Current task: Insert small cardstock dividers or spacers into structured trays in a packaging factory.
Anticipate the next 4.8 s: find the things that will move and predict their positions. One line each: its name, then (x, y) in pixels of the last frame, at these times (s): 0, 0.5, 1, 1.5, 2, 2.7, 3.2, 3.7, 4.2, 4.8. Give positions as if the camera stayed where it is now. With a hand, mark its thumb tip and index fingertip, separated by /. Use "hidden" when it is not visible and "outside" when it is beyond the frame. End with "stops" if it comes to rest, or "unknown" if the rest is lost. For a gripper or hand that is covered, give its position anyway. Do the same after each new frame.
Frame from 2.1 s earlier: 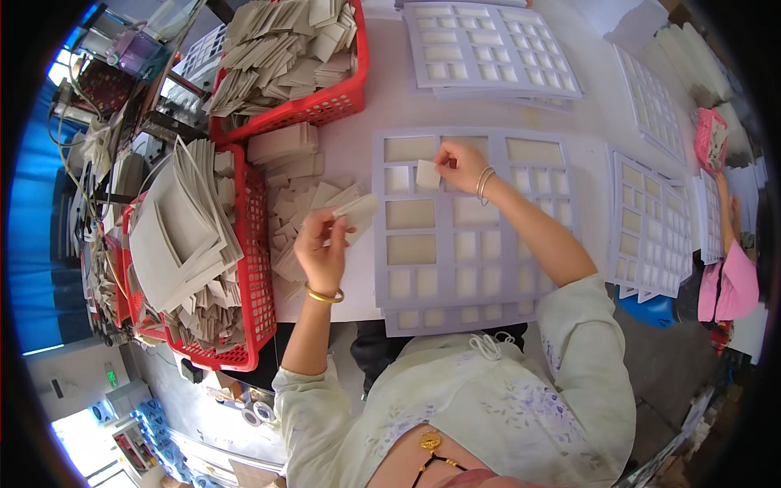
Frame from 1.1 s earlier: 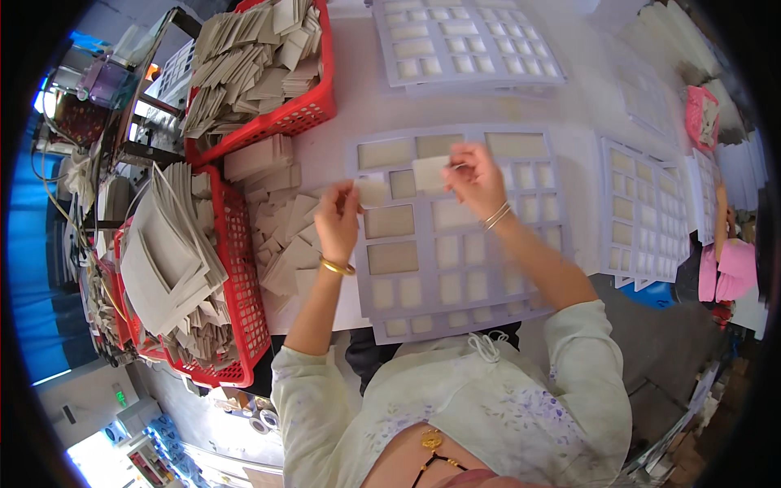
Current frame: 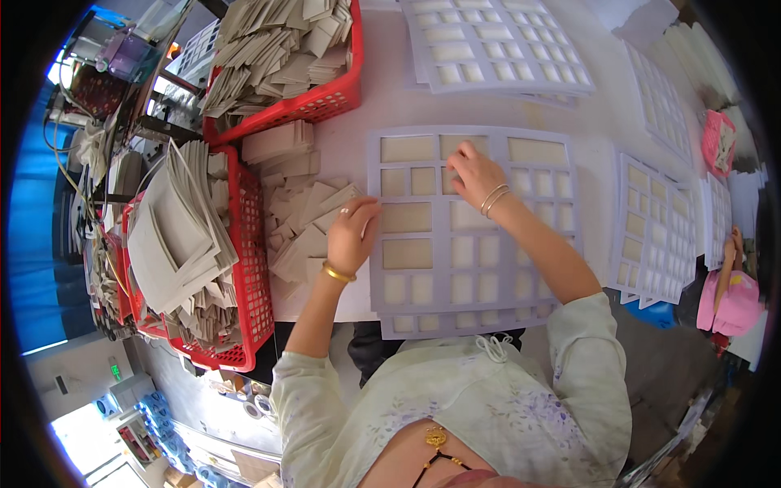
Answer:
small cardstock square: hidden hidden hidden (227, 314) (483, 186) (486, 175) (488, 173) (487, 175) stops
small cardstock square: hidden hidden hidden hidden hidden hidden hidden hidden (365, 259) (391, 277)
small cardstock square: hidden hidden hidden hidden hidden hidden hidden hidden (370, 255) (443, 260)
left hand: (375, 218)/(381, 211) (240, 308)/(237, 302) (230, 280)/(219, 284) (232, 315)/(228, 307) (392, 279)/(388, 264) (340, 296)/(337, 287) (286, 206)/(282, 193) (276, 200)/(276, 194) (349, 260)/(340, 254) (380, 274)/(381, 266)
right hand: (455, 175)/(454, 175) (469, 175)/(470, 175) (464, 174)/(469, 176) (440, 225)/(430, 202) (494, 180)/(493, 173) (489, 164)/(490, 163) (495, 179)/(494, 180) (492, 180)/(491, 181) (423, 248)/(420, 220) (454, 254)/(453, 246)

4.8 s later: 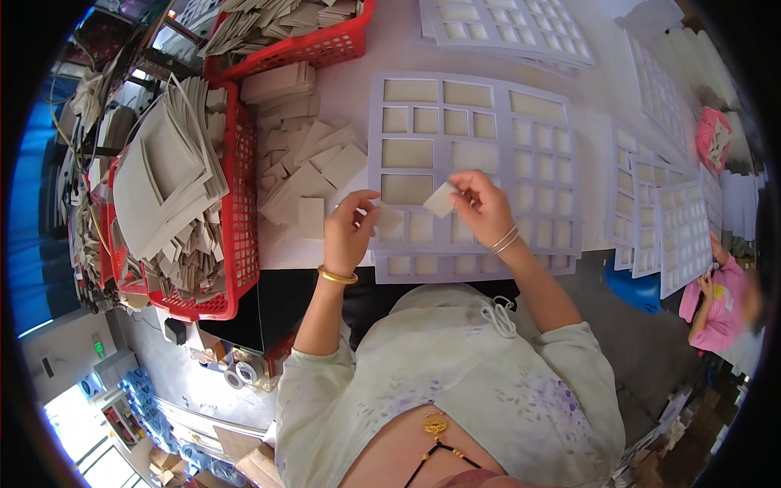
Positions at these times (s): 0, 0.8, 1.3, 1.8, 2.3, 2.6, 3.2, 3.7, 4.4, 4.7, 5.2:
lavender compartment tray: (475, 165) (475, 165) (475, 165) (475, 165) (475, 165) (475, 165) (490, 168) (552, 182) (660, 191) stops
small cardstock square: (425, 121) (425, 121) (425, 121) (425, 121) (425, 121) (425, 121) (431, 122) (506, 167) hidden hidden hidden
small cardstock square: (395, 120) (395, 120) (395, 120) (395, 120) (395, 120) (395, 120) (399, 126) (481, 186) hidden hidden hidden
small cardstock square: (455, 122) (455, 122) (455, 122) (455, 122) (455, 122) (455, 122) (462, 119) (528, 152) hidden hidden hidden
small cardstock square: (483, 126) (483, 126) (483, 126) (483, 126) (483, 126) (483, 126) (492, 119) (549, 139) hidden hidden hidden
small cardstock square: (387, 217) (391, 228) (391, 227) (391, 226) (389, 227) (389, 227) (406, 236) (544, 285) hidden hidden hidden
small cardstock square: (442, 200) (419, 228) (419, 227) (417, 228) (418, 227) (418, 227) (442, 230) (567, 264) hidden hidden hidden
left hand: (375, 212)/(377, 204) (390, 215)/(393, 210) (377, 239)/(380, 232) (378, 246)/(389, 233) (368, 239)/(367, 220) (362, 241)/(361, 225) (384, 252)/(384, 228) (437, 283)/(442, 267) (392, 245)/(384, 221) (396, 250)/(384, 223) (395, 253)/(387, 231)
right hand: (454, 192)/(453, 184) (425, 221)/(424, 214) (432, 230)/(425, 226) (432, 237)/(425, 232) (493, 203)/(488, 192) (586, 238)/(594, 230) (578, 257)/(565, 266) (624, 239)/(620, 227) (660, 199)/(667, 200) (553, 100)/(549, 93) (312, 84)/(311, 69)

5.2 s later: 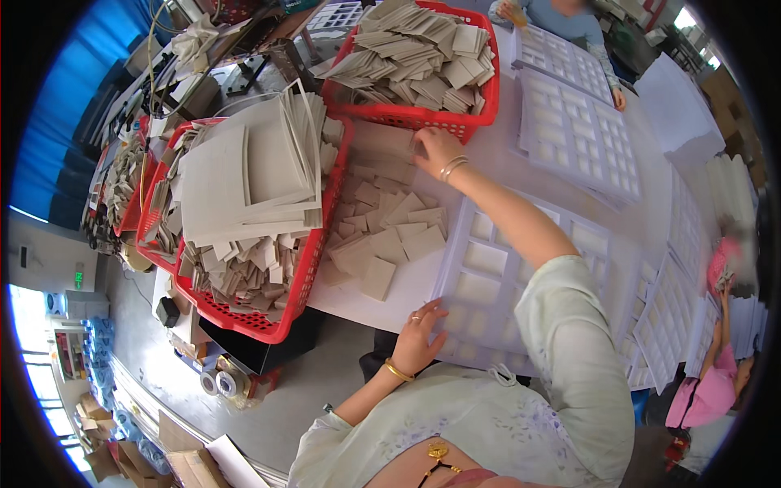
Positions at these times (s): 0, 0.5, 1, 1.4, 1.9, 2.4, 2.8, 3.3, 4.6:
long cardstock strip: (384, 142) (414, 154) (601, 241) (583, 238) (580, 237) hidden hidden hidden (588, 238)
left hand: (442, 333)/(443, 313) (436, 335)/(436, 315) (436, 318)/(438, 298) (437, 322)/(439, 302) (436, 318)/(439, 301) (438, 313)/(440, 297) (432, 315)/(434, 299) (433, 317)/(435, 302) (477, 222)/(476, 221)
right hand: (415, 157)/(419, 142) (443, 174)/(447, 150) (618, 258)/(620, 238) (601, 253)/(598, 241) (594, 250)/(588, 246) (472, 101)/(473, 95) (460, 103)/(463, 101) (464, 101)/(467, 104) (563, 249)/(564, 251)

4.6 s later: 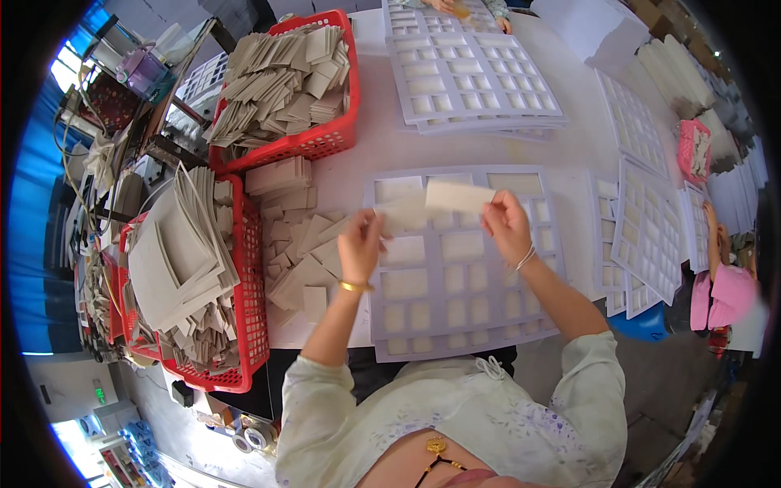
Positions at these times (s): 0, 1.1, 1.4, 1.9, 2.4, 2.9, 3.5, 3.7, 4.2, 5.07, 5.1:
cardstock rectangle: (400, 213) (399, 191) stops
cardstock rectangle: (460, 198) (451, 182) (448, 185) stops
small cardstock square: hidden hidden hidden hidden hidden hidden (220, 331) (253, 315) (370, 251) (389, 223) (390, 223)
small cardstock square: hidden hidden hidden hidden hidden hidden (220, 331) (253, 315) (381, 244) (417, 216) (417, 216)
small cardstock square: hidden hidden hidden hidden hidden hidden (220, 331) (253, 315) (383, 243) (418, 215) (417, 215)
left hand: (380, 218)/(380, 216) (377, 195)/(376, 190) (382, 204)/(384, 200) (350, 281)/(354, 274) (277, 325)/(275, 319) (234, 316)/(221, 319) (236, 339)/(218, 333) (264, 332)/(245, 321) (372, 268)/(358, 245) (381, 223)/(392, 219) (381, 223)/(393, 219)
right hand: (482, 208)/(485, 210) (471, 182)/(473, 168) (465, 186)/(466, 172) (462, 199)/(456, 199) (472, 191)/(470, 188) (448, 204)/(430, 189) (397, 258)/(380, 256) (351, 282)/(337, 272) (386, 235)/(390, 231) (417, 204)/(419, 200) (417, 205)/(418, 201)

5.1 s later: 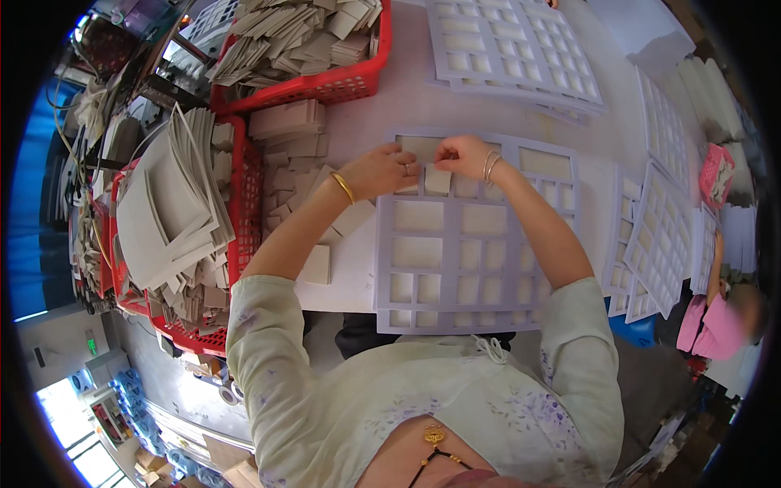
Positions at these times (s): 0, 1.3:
small cardstock square: (438, 178) (466, 182)
left hand: (399, 182)/(412, 179) (416, 192)/(435, 186)
right hand: (439, 167)/(441, 163) (469, 169)/(471, 166)

